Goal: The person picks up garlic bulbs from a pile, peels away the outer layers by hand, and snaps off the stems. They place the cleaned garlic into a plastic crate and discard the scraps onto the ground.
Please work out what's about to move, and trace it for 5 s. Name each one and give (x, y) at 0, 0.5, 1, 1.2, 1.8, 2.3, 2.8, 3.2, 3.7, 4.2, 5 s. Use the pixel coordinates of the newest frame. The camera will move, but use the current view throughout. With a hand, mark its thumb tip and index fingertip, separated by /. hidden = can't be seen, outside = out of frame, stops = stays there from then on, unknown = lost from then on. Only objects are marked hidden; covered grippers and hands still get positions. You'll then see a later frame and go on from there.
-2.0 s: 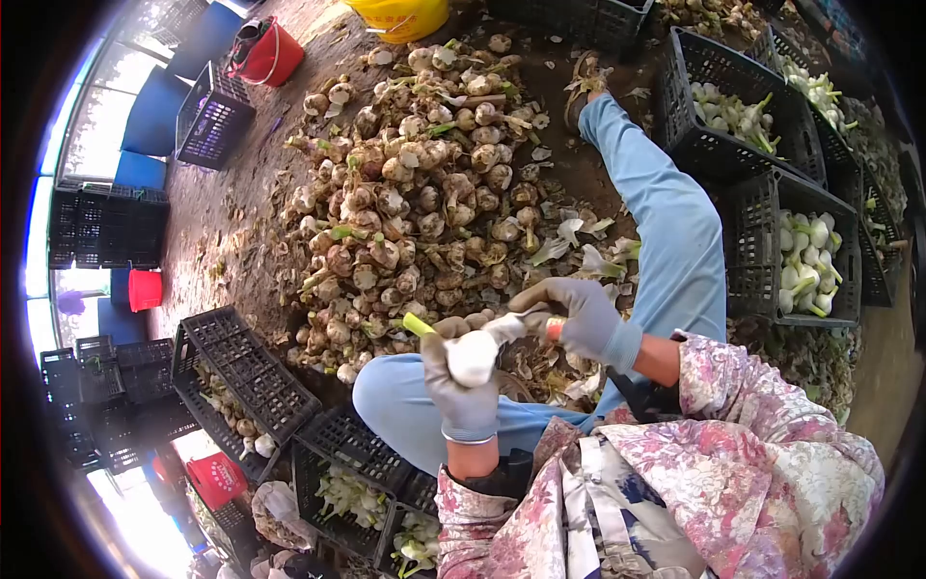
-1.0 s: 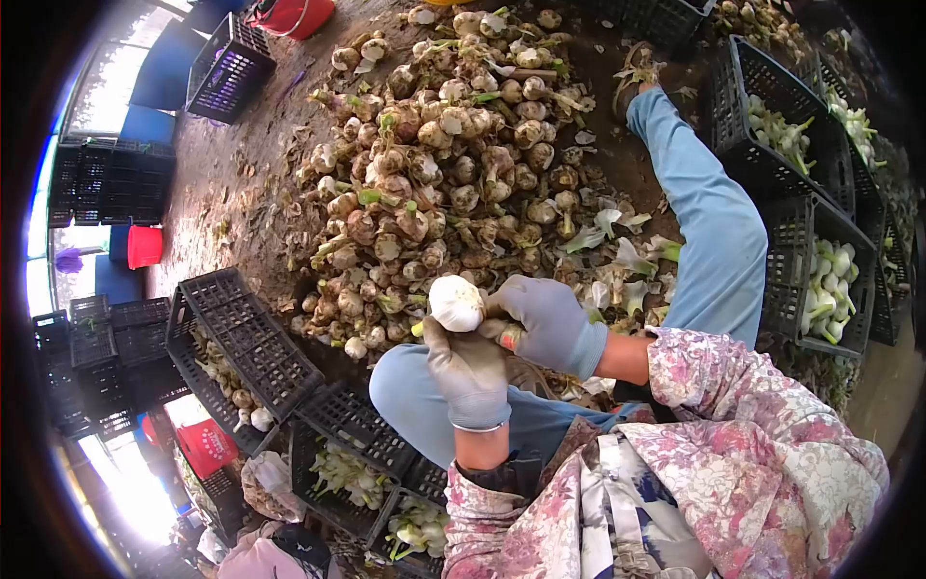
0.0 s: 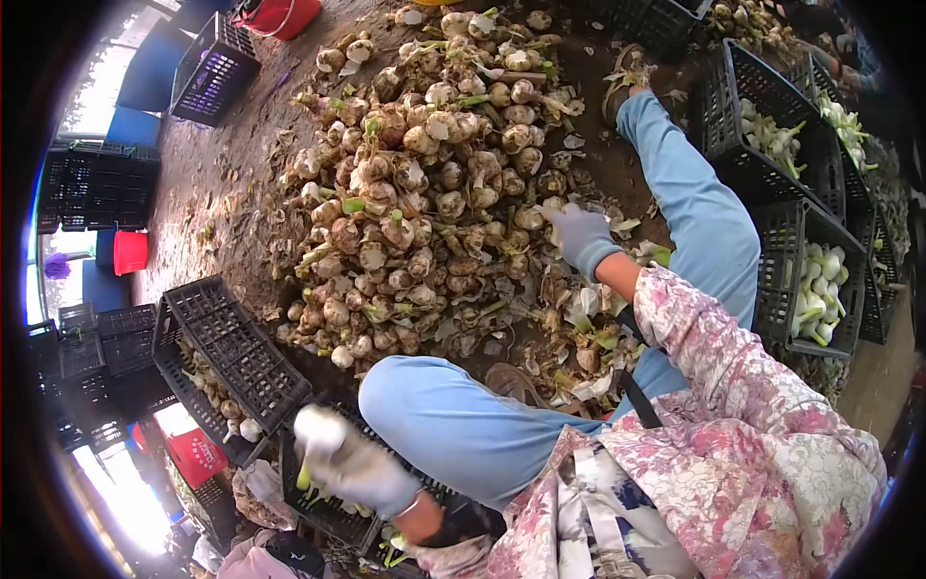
garlic bulb with green stem: (554, 210) (544, 237) (556, 346) (561, 350) (556, 362) (557, 338) (537, 384) (558, 375) (527, 383) (401, 405) hidden
garlic bulb with green stem: (528, 219) (528, 219) (528, 219) (528, 219) (528, 219) (528, 219) (528, 219) (528, 219) (528, 219) (528, 219) (515, 243)
left hand: (312, 460)/(307, 430) (364, 503)/(356, 510) (593, 368)/(547, 317) (596, 364)/(549, 322) (549, 373)/(543, 330) (572, 369)/(537, 330) (514, 409)/(529, 360) (568, 396)/(548, 362) (517, 390)/(531, 370) (357, 407)/(376, 378) (337, 445)/(325, 420)
right hand: (557, 235)/(546, 218) (552, 234)/(546, 226) (619, 312)/(578, 310) (595, 330)/(570, 321) (601, 371)/(579, 337) (593, 355)/(576, 353) (627, 304)/(623, 275) (598, 362)/(571, 346) (584, 339)/(584, 323) (597, 319)/(573, 301) (518, 259)/(511, 219)

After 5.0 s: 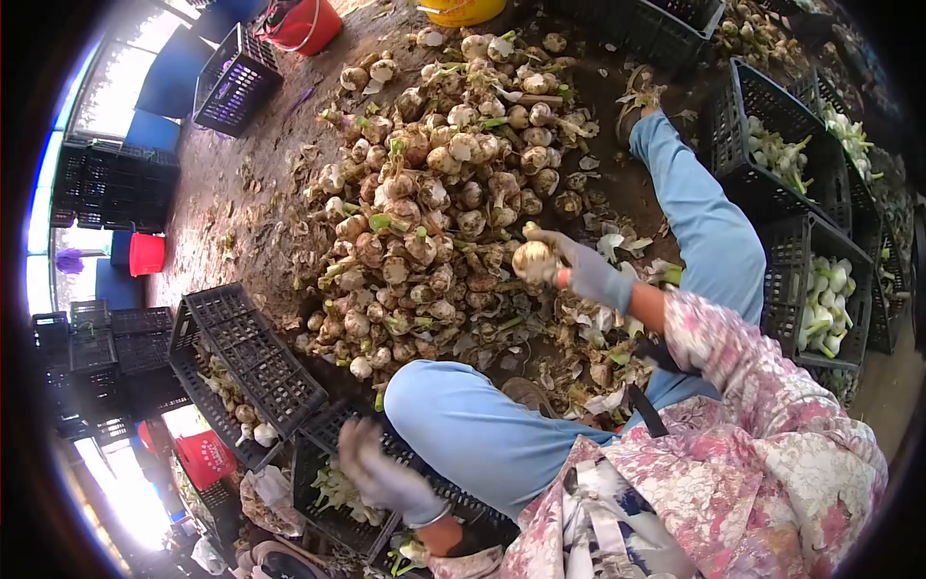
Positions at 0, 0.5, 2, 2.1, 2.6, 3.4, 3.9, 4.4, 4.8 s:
garlic bulb with green stem: (534, 261) (583, 369) (565, 369) (551, 376) (573, 377) (513, 359) (366, 431) hidden hidden
garlic bulb with green stem: (569, 204) (569, 204) (569, 204) (569, 204) (569, 204) (569, 204) (569, 204) (570, 204) (542, 273)
garlic outer peel: hidden hidden (644, 317) (641, 291) hidden hidden hidden hidden hidden
left hand: (360, 448)/(348, 424) (609, 379)/(560, 338) (546, 382)/(550, 353) (530, 393)/(532, 355) (580, 388)/(560, 366) (473, 351)/(491, 327) (336, 446)/(328, 417) (368, 524)/(362, 531) (535, 331)/(486, 302)
right hand: (537, 276)/(530, 238) (621, 353)/(600, 332) (672, 315)/(636, 300) (659, 289)/(634, 279) (608, 357)/(588, 347) (624, 424)/(620, 410) (615, 316)/(596, 302) (576, 237)/(568, 219) (582, 245)/(563, 251)

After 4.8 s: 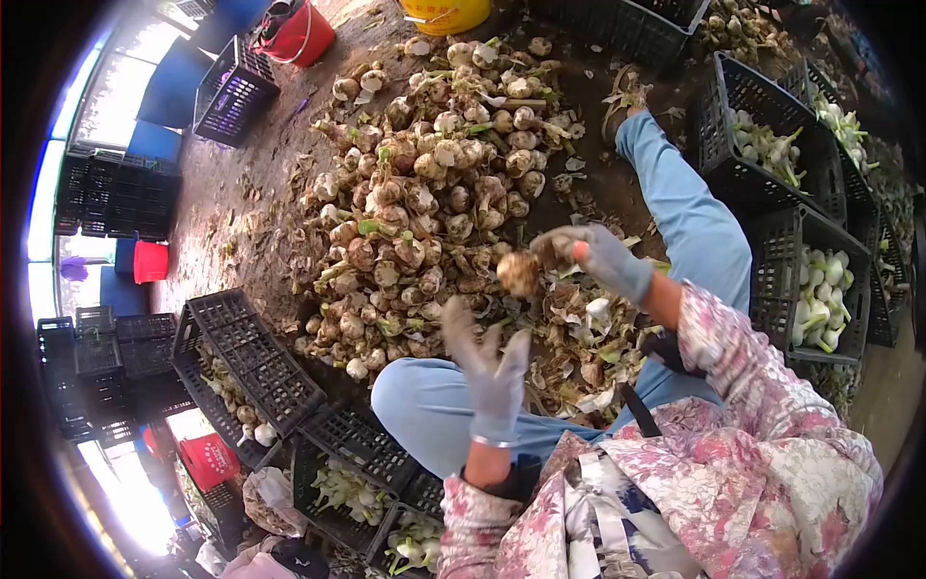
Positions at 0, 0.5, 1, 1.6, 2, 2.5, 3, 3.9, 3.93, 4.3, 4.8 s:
garlic bulb with green stem: (519, 272) (599, 340) (619, 339) (670, 383) (668, 404) (649, 383) (634, 397) (623, 394) (620, 394) (546, 383) (468, 355)
left hand: (508, 327)/(460, 300) (592, 342)/(551, 308) (588, 347)/(558, 311) (635, 376)/(631, 320) (640, 389)/(587, 326) (584, 371)/(596, 321) (588, 400)/(563, 325) (572, 378)/(547, 347) (568, 380)/(548, 349) (478, 365)/(490, 335) (421, 358)/(427, 326)
right hand: (555, 243)/(539, 250) (588, 300)/(569, 299) (600, 320)/(580, 310) (628, 337)/(631, 316) (641, 342)/(633, 331) (639, 339)/(626, 335) (652, 295)/(646, 278) (600, 368)/(603, 348) (601, 364)/(603, 346) (628, 357)/(622, 343) (537, 352)/(534, 338)

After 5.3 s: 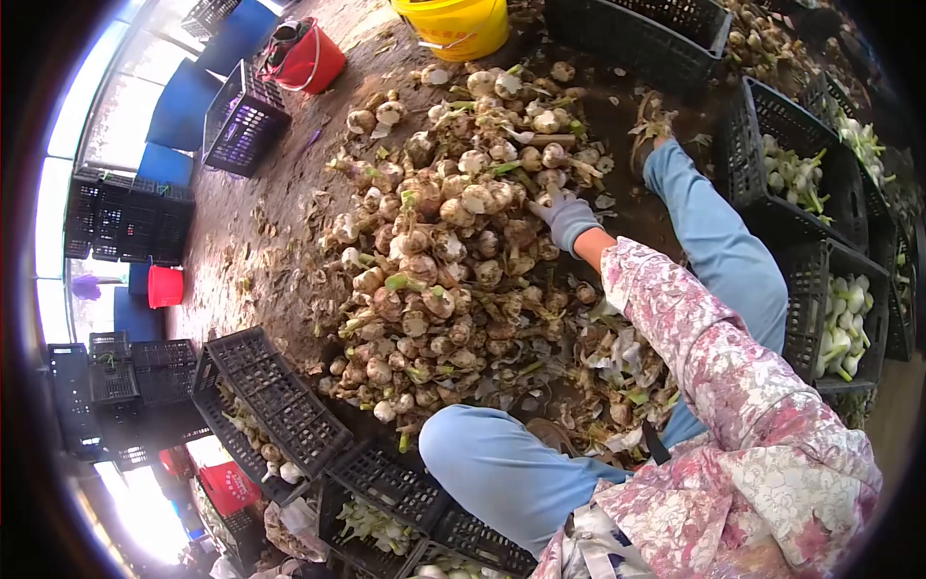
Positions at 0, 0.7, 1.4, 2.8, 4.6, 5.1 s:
garlic bulb with long stem and brown base: (547, 198) (578, 392) (623, 414) (627, 409) (550, 467) (584, 457)
left hand: (362, 550)/(354, 548) (600, 400)/(546, 363) (629, 425)/(603, 383) (580, 404)/(636, 397) (552, 504)/(552, 427) (586, 480)/(542, 451)
right hand: (554, 225)/(537, 200) (630, 401)/(602, 368) (642, 389)/(635, 386) (654, 377)/(626, 377) (679, 341)/(679, 319) (614, 496)/(593, 474)

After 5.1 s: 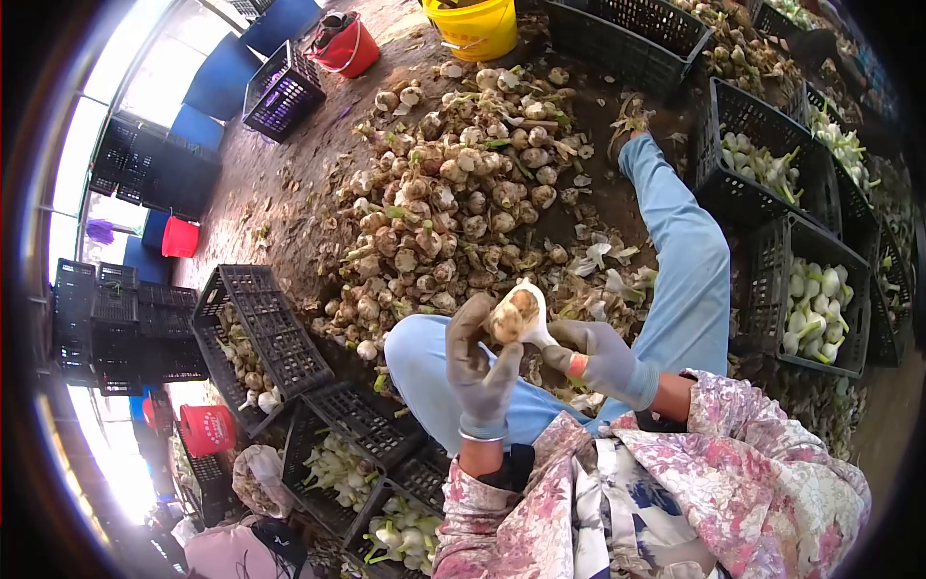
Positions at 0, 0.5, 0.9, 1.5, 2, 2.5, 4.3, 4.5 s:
garlic bulb with long stem and brown base: (518, 316) (485, 341) (219, 383) hidden hidden hidden hidden hidden
garlic bulb with green stem: hidden hidden hidden hidden (488, 156) (450, 246) (516, 289) (510, 288)
left hand: (521, 344)/(481, 302) (490, 357)/(450, 322) (233, 387)/(239, 379) (456, 276)/(466, 267) (449, 271)/(462, 263) (447, 253)/(440, 245) (496, 283)/(509, 263) (493, 293)/(500, 261)
right hand: (544, 355)/(530, 348) (515, 378)/(502, 345) (517, 311)/(508, 302) (487, 228)/(480, 214) (475, 184)/(481, 153) (471, 250)/(446, 218) (589, 272)/(558, 267) (600, 279)/(591, 258)

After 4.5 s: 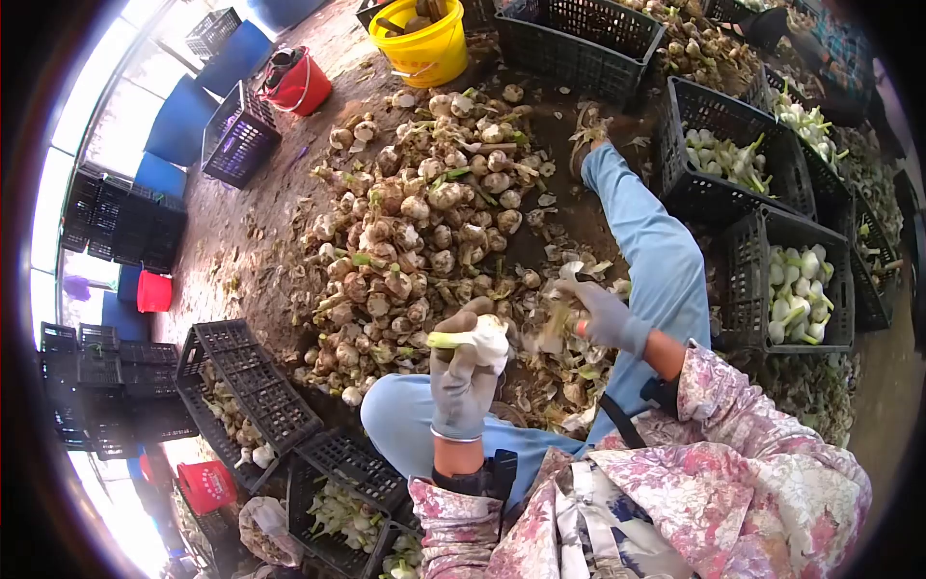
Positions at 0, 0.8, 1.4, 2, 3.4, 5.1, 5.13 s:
garlic bulb with green stem: (485, 340) (490, 336) (382, 348) hidden hidden hidden hidden
garlic bulb with green stem: hidden hidden hidden (469, 250) (690, 329) (662, 84) (653, 85)
left hand: (468, 349)/(472, 313) (465, 325)/(479, 317) (347, 350)/(359, 335) (312, 398)/(309, 386) (683, 323)/(659, 245) (669, 95)/(656, 80) (669, 95)/(656, 80)
right hand: (576, 308)/(564, 288) (529, 323)/(529, 314) (518, 295)/(499, 277) (473, 249)/(469, 238) (747, 321)/(716, 317) (659, 120)/(653, 96) (659, 120)/(653, 96)

